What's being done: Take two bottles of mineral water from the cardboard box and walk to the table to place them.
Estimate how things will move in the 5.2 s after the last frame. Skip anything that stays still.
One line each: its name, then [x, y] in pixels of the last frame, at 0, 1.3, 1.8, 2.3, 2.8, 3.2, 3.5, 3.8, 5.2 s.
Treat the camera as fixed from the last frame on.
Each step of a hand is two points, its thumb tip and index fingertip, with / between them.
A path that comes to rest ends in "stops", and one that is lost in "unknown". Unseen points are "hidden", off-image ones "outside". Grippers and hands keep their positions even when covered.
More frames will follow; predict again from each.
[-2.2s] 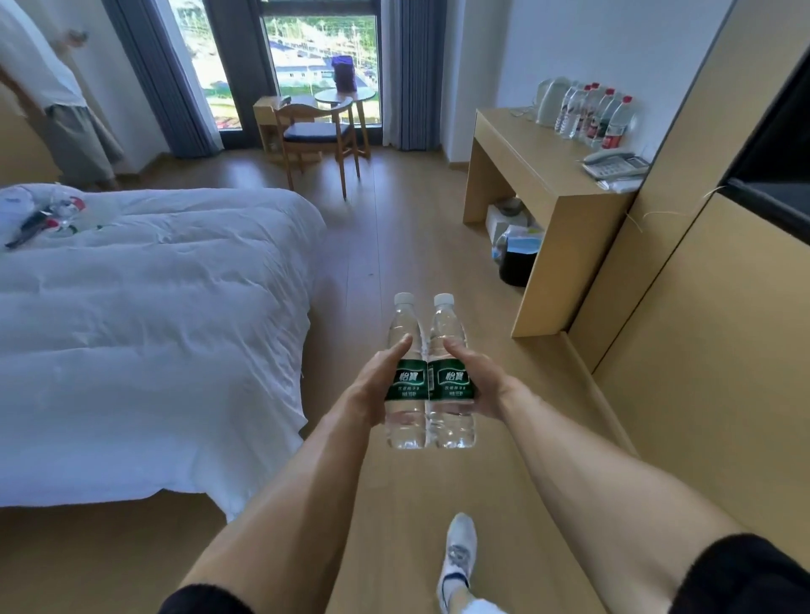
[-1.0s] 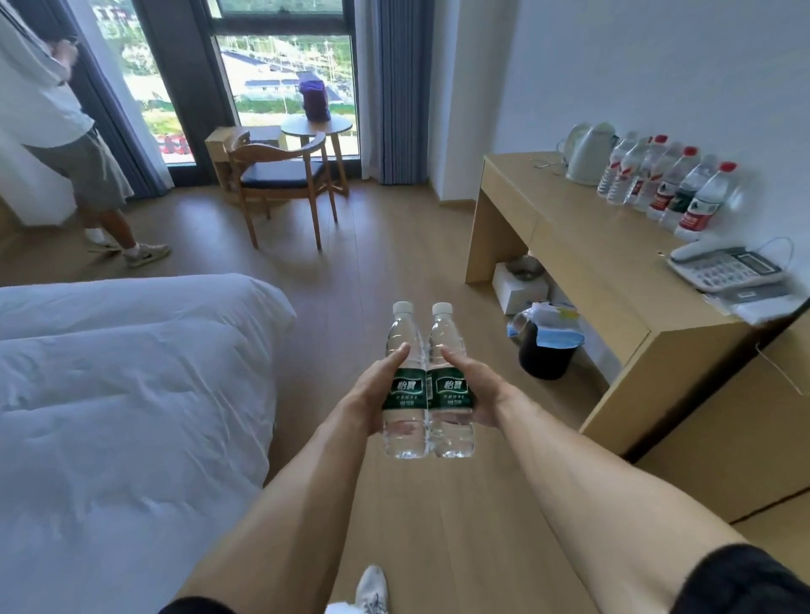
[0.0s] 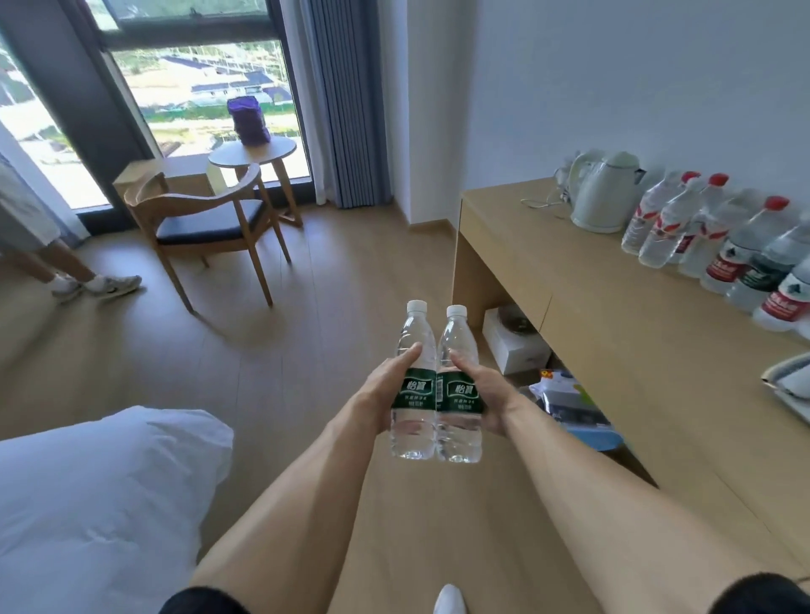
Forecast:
green-label water bottle: [414, 385] [600, 242] [651, 243] [684, 232] [684, 237] [683, 241] [685, 236] [683, 237] [693, 228]
green-label water bottle: [458, 389] [626, 260] [677, 261] [714, 256] [713, 254] [710, 265] [710, 260] [709, 249] [717, 252]
left hand: [428, 350]/[432, 369] [622, 220]/[611, 250] [678, 228]/[673, 242] [694, 231]/[701, 234] [684, 246]/[697, 238] [681, 249]/[697, 242] [684, 242]/[701, 230] [703, 219]/[728, 204] [721, 205]/[736, 193]
right hand: [448, 354]/[429, 374] [630, 233]/[618, 254] [685, 235]/[679, 247] [703, 243]/[726, 248] [695, 244]/[732, 250] [689, 266]/[726, 255] [690, 258]/[731, 251] [701, 244]/[733, 236] [714, 247]/[748, 238]

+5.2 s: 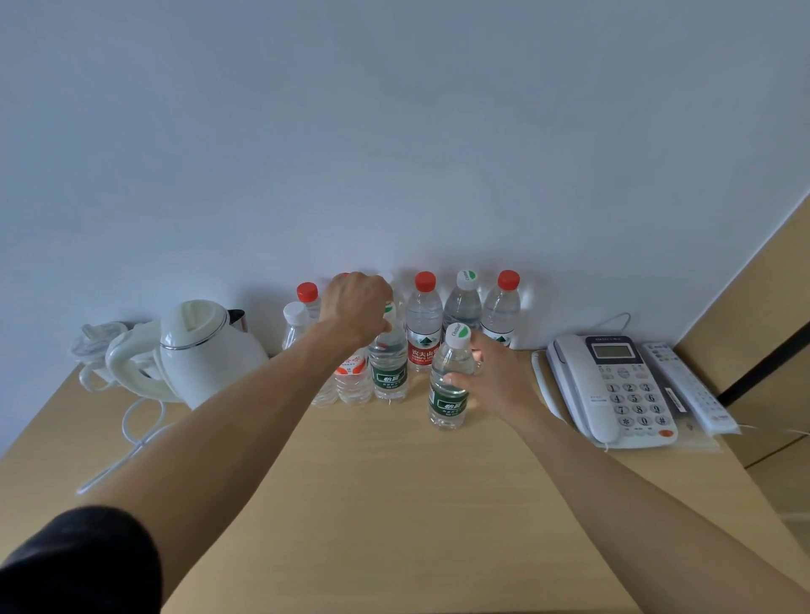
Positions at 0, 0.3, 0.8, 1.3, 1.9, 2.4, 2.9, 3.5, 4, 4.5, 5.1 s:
green-label water bottle: [389, 360] [387, 358] [387, 358] [386, 357] [385, 357] [386, 356] [384, 356] [380, 355] [374, 352] [374, 352] hidden
green-label water bottle: [451, 380] [439, 360] [426, 352] [423, 351] [423, 350] [423, 350] [421, 350] [416, 350] [419, 345] [419, 345] hidden
left hand: [389, 318]/[382, 293] [387, 317]/[382, 291] [385, 314]/[381, 290] [385, 314]/[380, 294] [386, 313]/[381, 292] [387, 316]/[381, 293] [387, 316]/[380, 294] [386, 318]/[384, 292] [407, 278]/[408, 268] [612, 296]/[598, 274] outside
right hand: [443, 378]/[452, 340] [433, 357]/[443, 323] [422, 351]/[435, 319] [422, 350]/[434, 320] [421, 351]/[437, 324] [422, 351]/[436, 322] [423, 351]/[436, 322] [424, 351]/[435, 321] [461, 334]/[462, 301] [626, 350]/[642, 326] outside

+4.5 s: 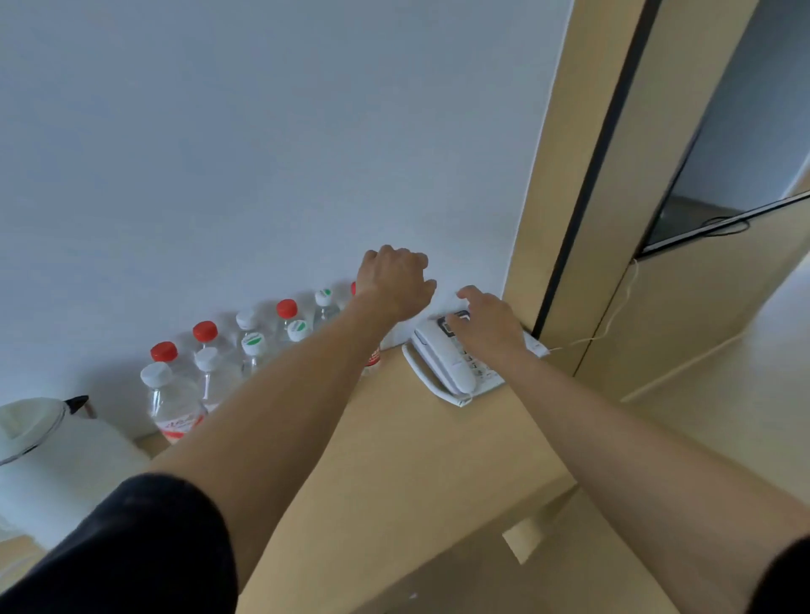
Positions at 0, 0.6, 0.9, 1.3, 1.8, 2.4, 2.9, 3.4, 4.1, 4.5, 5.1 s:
left hand: [429, 275]/[418, 264] outside/[804, 355] outside outside outside outside outside outside outside outside outside
right hand: [452, 313]/[458, 293] outside outside outside outside outside outside outside outside outside outside

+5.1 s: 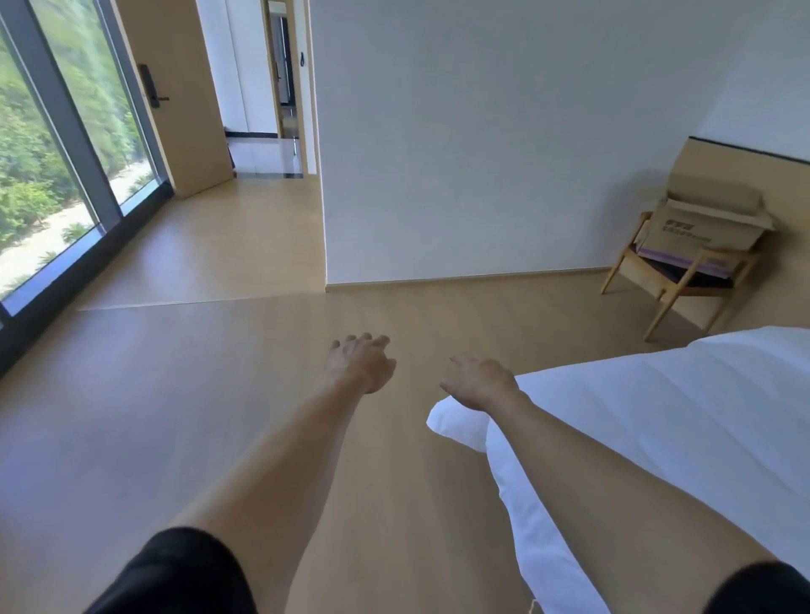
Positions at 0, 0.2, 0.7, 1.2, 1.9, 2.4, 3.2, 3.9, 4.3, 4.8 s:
left hand: [390, 356]/[385, 337] [385, 315]/[383, 304] [401, 252]/[400, 245] [443, 209]/[440, 206] [531, 192]/[536, 190] [582, 198]/[587, 198] [680, 205]/[683, 207] [743, 205]/[746, 207] [745, 199]/[745, 199] [730, 194]/[725, 194]
right hand: [446, 379]/[452, 361] [437, 335]/[446, 322] [433, 269]/[443, 263] [457, 219]/[468, 214] [537, 196]/[552, 196] [590, 208]/[604, 212] [690, 205]/[705, 208] [751, 208]/[763, 212] [764, 202]/[773, 203] [742, 197]/[746, 198]

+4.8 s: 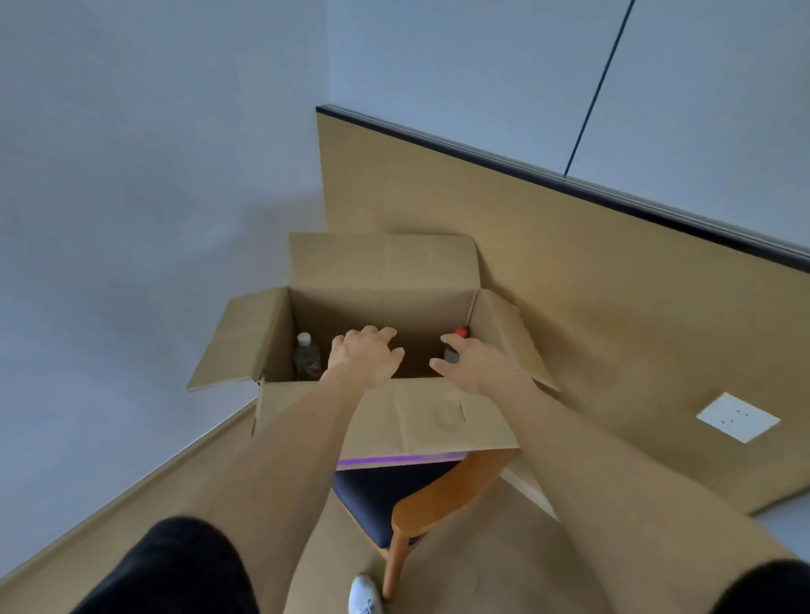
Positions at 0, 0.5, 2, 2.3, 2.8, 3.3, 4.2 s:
white-capped water bottle with red and white label: [306, 360] [306, 360] [306, 360] hidden hidden hidden [380, 368]
white-capped water bottle with red and white label: hidden [468, 387] [468, 387] [468, 387] [468, 387] [456, 398] [416, 366]
left hand: [398, 347]/[391, 330] [418, 322]/[412, 313] [373, 350]/[360, 336] [333, 341]/[314, 327] [322, 350]/[308, 340] [318, 350]/[315, 352] [374, 361]/[377, 353]
right hand: [431, 357]/[443, 334] [437, 327]/[446, 312] [423, 357]/[423, 344] [425, 349]/[428, 335] [439, 355]/[440, 348] [459, 390]/[452, 390] [424, 364]/[419, 365]

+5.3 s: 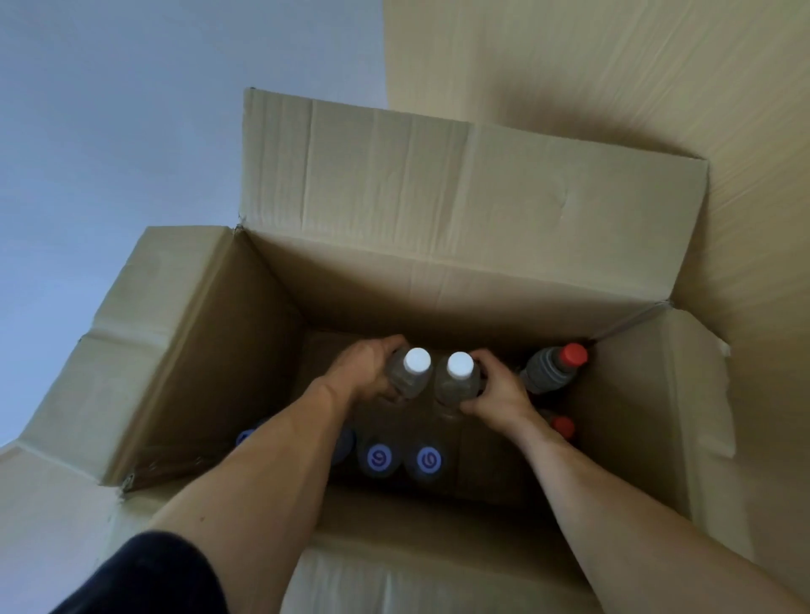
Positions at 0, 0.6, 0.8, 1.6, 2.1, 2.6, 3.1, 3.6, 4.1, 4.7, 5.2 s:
white-capped water bottle with red and white label: [406, 376] [384, 358] [363, 361] outside hidden hidden hidden hidden hidden hidden hidden
white-capped water bottle with red and white label: [456, 384] [466, 376] [460, 374] outside hidden hidden hidden hidden hidden hidden hidden
left hand: [401, 399]/[402, 356] [421, 326]/[402, 299] [400, 305]/[403, 291] outside unknown
right hand: [452, 406]/[460, 366] [470, 342]/[468, 314] [461, 300]/[453, 285] outside unknown

